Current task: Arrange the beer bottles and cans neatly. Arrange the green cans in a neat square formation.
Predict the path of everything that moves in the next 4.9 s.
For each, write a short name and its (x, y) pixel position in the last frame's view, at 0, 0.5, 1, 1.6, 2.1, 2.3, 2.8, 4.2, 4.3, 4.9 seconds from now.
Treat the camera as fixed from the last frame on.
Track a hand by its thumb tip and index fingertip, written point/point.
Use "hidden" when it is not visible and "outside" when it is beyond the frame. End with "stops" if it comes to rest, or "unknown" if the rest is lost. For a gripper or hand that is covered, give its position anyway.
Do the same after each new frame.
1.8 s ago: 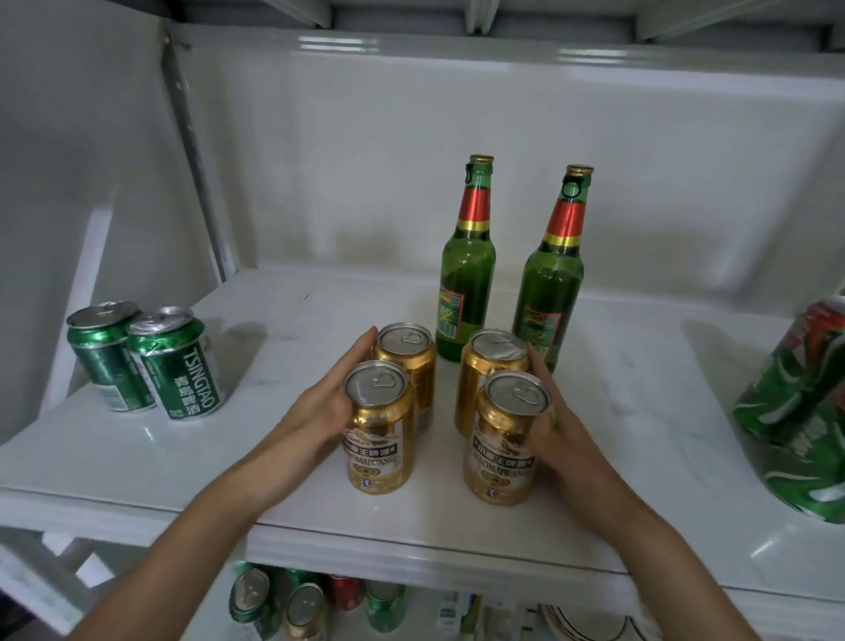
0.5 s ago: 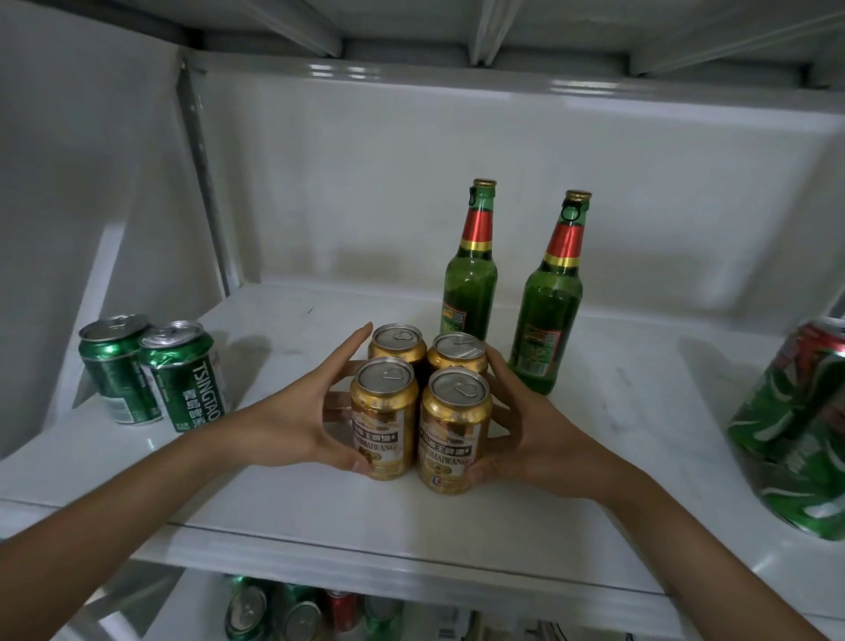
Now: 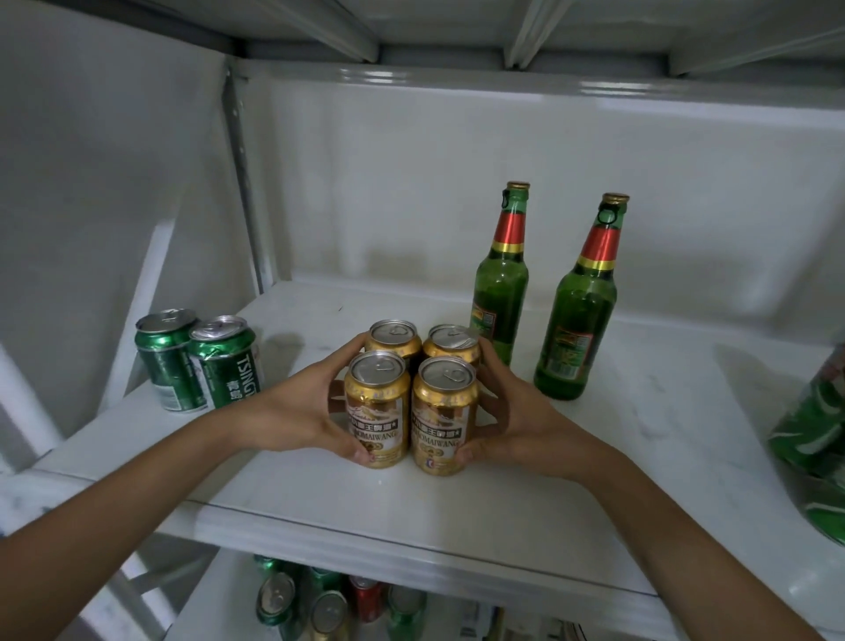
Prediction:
gold beer can: (378, 411) (348, 408) (349, 406) (353, 416) stops
gold beer can: (442, 418) (415, 418) stops
gold beer can: (395, 344) (366, 340) stops
gold beer can: (452, 348) (424, 346) (424, 346) (427, 365) stops
green glass beer bottle: (500, 284) (500, 284) (500, 284) (500, 284) (500, 284) (500, 284) (500, 284) (517, 312) (525, 326) (549, 356)
green glass beer bottle: (582, 305) (582, 305) (582, 305) (582, 305) (582, 305) (582, 305) (582, 305) (614, 329) (620, 338) (621, 366)
left hand: (367, 464)/(393, 336) (335, 456)/(365, 334) (327, 454)/(368, 336) (200, 359)/(195, 290) (224, 391)/(235, 311) (221, 391)/(234, 310) (401, 389)/(414, 341) (547, 284)/(536, 265) (557, 294)/(549, 276) (585, 325)/(583, 298)
right hand: (452, 460)/(460, 332) (424, 460)/(430, 335) (427, 461)/(441, 339) (419, 474)/(442, 342) (417, 474)/(440, 343) (416, 469)/(440, 344) (428, 459)/(450, 352) (590, 380)/(604, 341) (596, 392)/(609, 349) (598, 426)/(614, 375)

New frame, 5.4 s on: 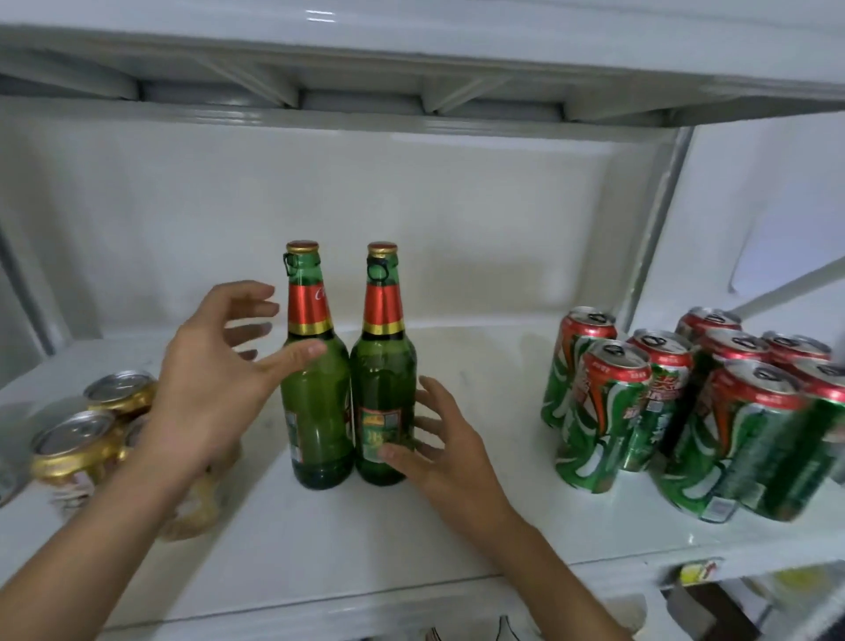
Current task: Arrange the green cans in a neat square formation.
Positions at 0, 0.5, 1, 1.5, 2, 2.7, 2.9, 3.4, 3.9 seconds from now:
tall green can with red rim: (601, 416) (601, 416) (601, 416) (601, 416) (601, 416) (601, 416) (601, 416) (618, 413) (564, 409)
tall green can with red rim: (726, 440) (726, 440) (726, 440) (724, 442) (677, 439) (653, 434) (664, 435) (677, 436) (677, 436)
tall green can with red rim: (803, 443) (803, 443) (803, 443) (811, 442) (758, 440) (719, 432) (738, 432) stops
tall green can with red rim: (794, 349) (794, 349) (794, 349) (794, 349) (794, 349) (794, 349) (794, 349) (804, 397) (784, 397)
left hand: (320, 343)/(280, 291) (546, 429)/(534, 383) (840, 468)/(827, 413) (797, 474)/(781, 401) (747, 509)/(706, 435) (701, 505)/(663, 429) (676, 513)/(674, 434) (629, 466)/(618, 409) (577, 454)/(538, 403)
right hand: (381, 448)/(411, 376) (591, 449)/(601, 418) outside outside (769, 515)/(790, 443) (723, 499)/(737, 424) (762, 499)/(754, 427) (761, 444)/(803, 394) (759, 438)/(778, 392)

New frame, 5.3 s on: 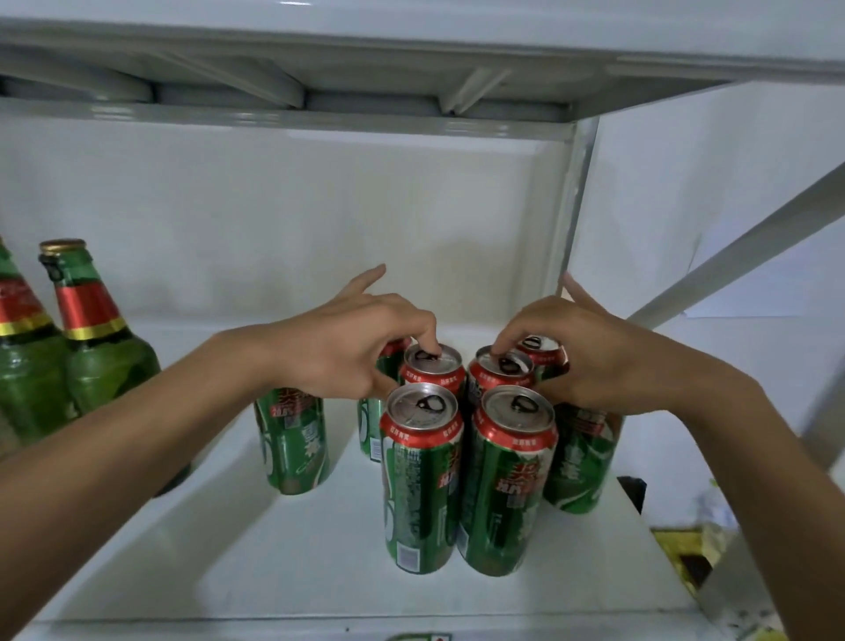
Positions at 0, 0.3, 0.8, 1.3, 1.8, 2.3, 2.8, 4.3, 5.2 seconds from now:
tall green can with red rim: (292, 430) (292, 430) (292, 430) (292, 430) (292, 430) (292, 430) (286, 412) (343, 463) (337, 468)
tall green can with red rim: (378, 410) (378, 410) (378, 410) (374, 388) (359, 394) (352, 417) (358, 366) stops
tall green can with red rim: (581, 452) (581, 452) (581, 452) (581, 452) (581, 452) (581, 452) (580, 421) (606, 474) (588, 492)
left hand: (411, 400)/(434, 359) (401, 395)/(428, 356) (375, 338)/(430, 318) (388, 365)/(416, 324) (376, 359)/(398, 324) (362, 390)/(396, 347) (308, 422)/(303, 343) (372, 530)/(288, 396) (398, 551)/(348, 429)
right hand: (520, 391)/(496, 357) (522, 394)/(494, 355) (547, 352)/(502, 309) (531, 376)/(500, 328) (531, 373)/(503, 330) (532, 373)/(504, 326) (561, 428)/(607, 338) (566, 536)/(603, 463) (649, 410)/(634, 397)

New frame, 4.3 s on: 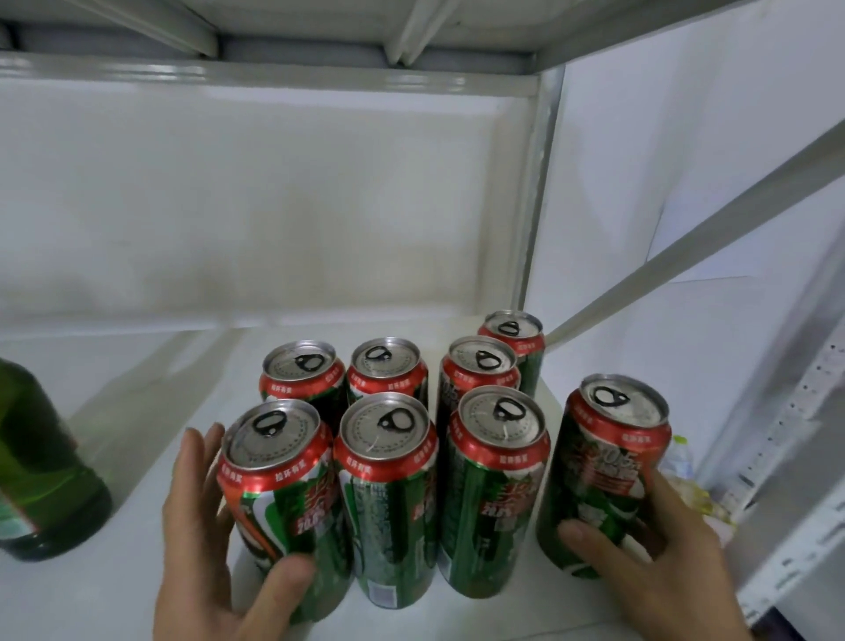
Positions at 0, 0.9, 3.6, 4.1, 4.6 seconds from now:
tall green can with red rim: (514, 341) (514, 341) hidden hidden (554, 365)
tall green can with red rim: (601, 476) (580, 495) hidden hidden (574, 472)
left hand: (330, 596)/(211, 427) (369, 597)/(294, 460) (375, 594)/(306, 461) (369, 585)/(316, 472) (371, 595)/(309, 459)
right hand: (561, 552)/(595, 461) (642, 398)/(625, 385) unknown

